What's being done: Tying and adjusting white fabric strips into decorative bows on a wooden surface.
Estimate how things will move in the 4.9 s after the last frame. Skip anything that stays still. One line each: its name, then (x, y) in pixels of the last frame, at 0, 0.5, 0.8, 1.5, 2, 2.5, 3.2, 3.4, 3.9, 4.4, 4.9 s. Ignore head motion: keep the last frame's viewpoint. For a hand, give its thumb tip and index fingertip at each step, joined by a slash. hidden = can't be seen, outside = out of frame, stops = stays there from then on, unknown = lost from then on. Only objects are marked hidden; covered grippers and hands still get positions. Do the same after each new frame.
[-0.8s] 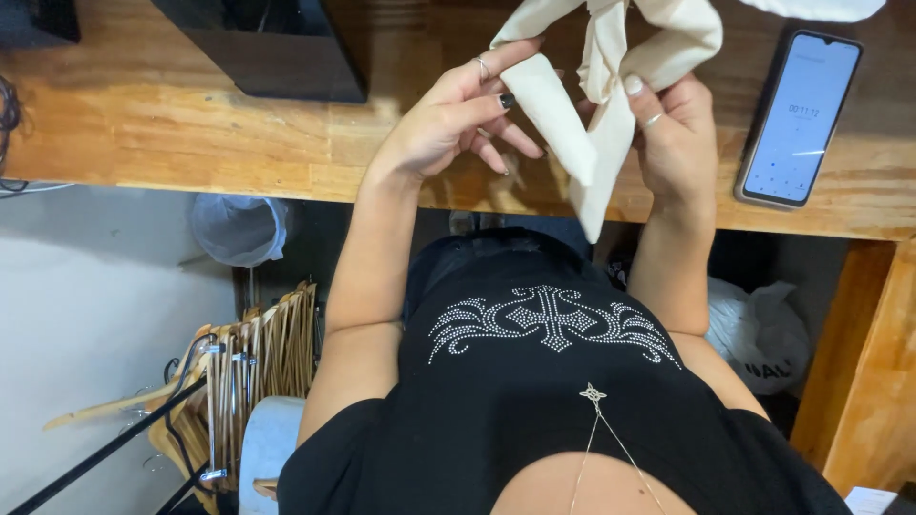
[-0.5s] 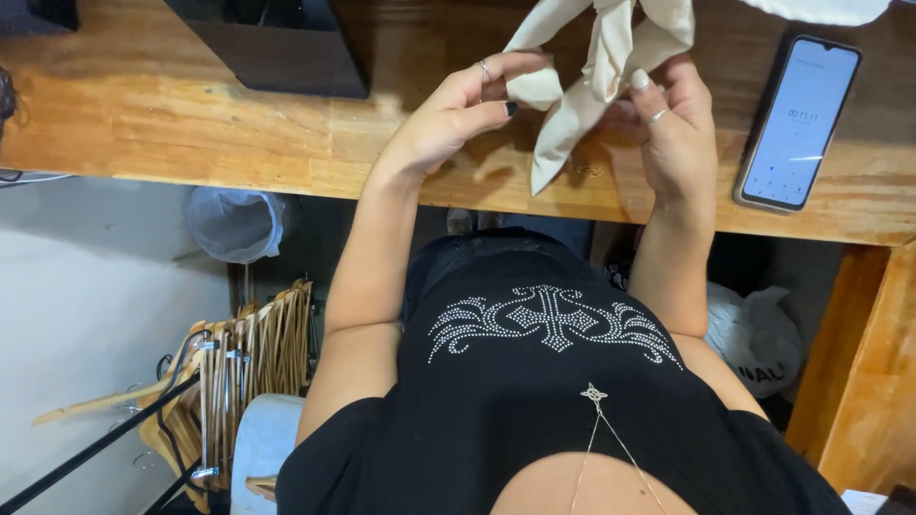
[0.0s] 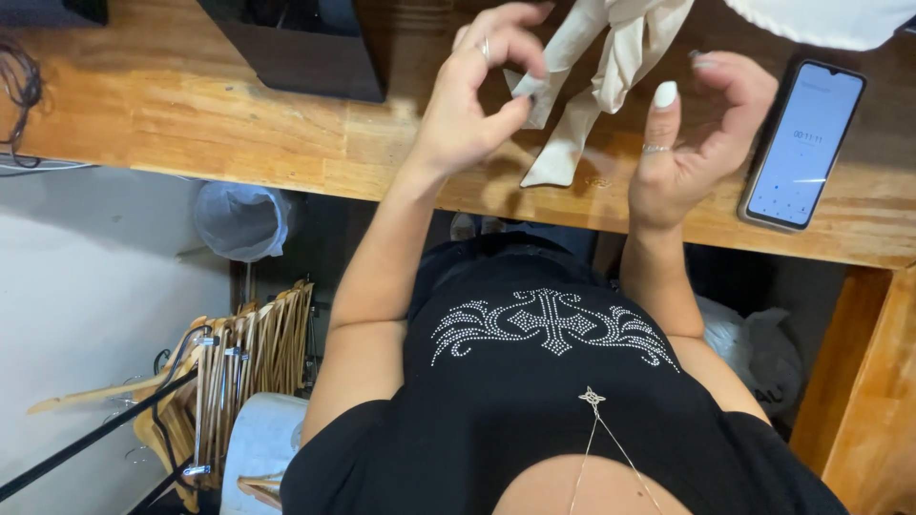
cream fabric ribbon: (615, 50) (634, 39) (635, 42) (434, 16) (584, 56) (561, 52) (547, 34) (586, 53) (613, 102) (572, 77) (576, 127)
left hand: (525, 98)/(537, 82) (516, 12)/(529, 35) (576, 61)/(567, 51) (137, 138)/(111, 30) (427, 101)/(420, 75) (523, 120)/(493, 132) (436, 130)/(470, 144) (448, 151)/(500, 142) (635, 205)/(598, 146) (532, 79)/(554, 76) (547, 151)/(541, 173)
right hand: (682, 88)/(698, 72) (692, 34)/(694, 18) (711, 12)/(714, 17) outside/(808, 37) (782, 67)/(783, 40) (574, 85)/(585, 49) (597, 96)/(603, 96) (636, 82)/(640, 56) (658, 104)/(642, 88) (590, 170)/(597, 146) (594, 95)/(597, 68)

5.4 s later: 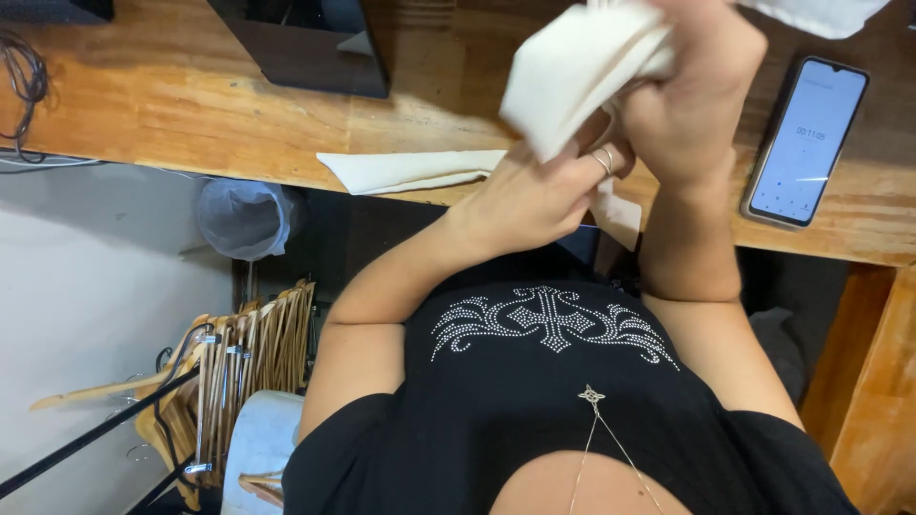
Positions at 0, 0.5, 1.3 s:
cream fabric ribbon: (580, 72) (621, 65) (630, 54)
left hand: (598, 177)/(617, 165) (577, 14)/(606, 6) (596, 98)/outside
right hand: (643, 42)/(624, 14) (643, 83)/(619, 77) (630, 67)/(653, 89)

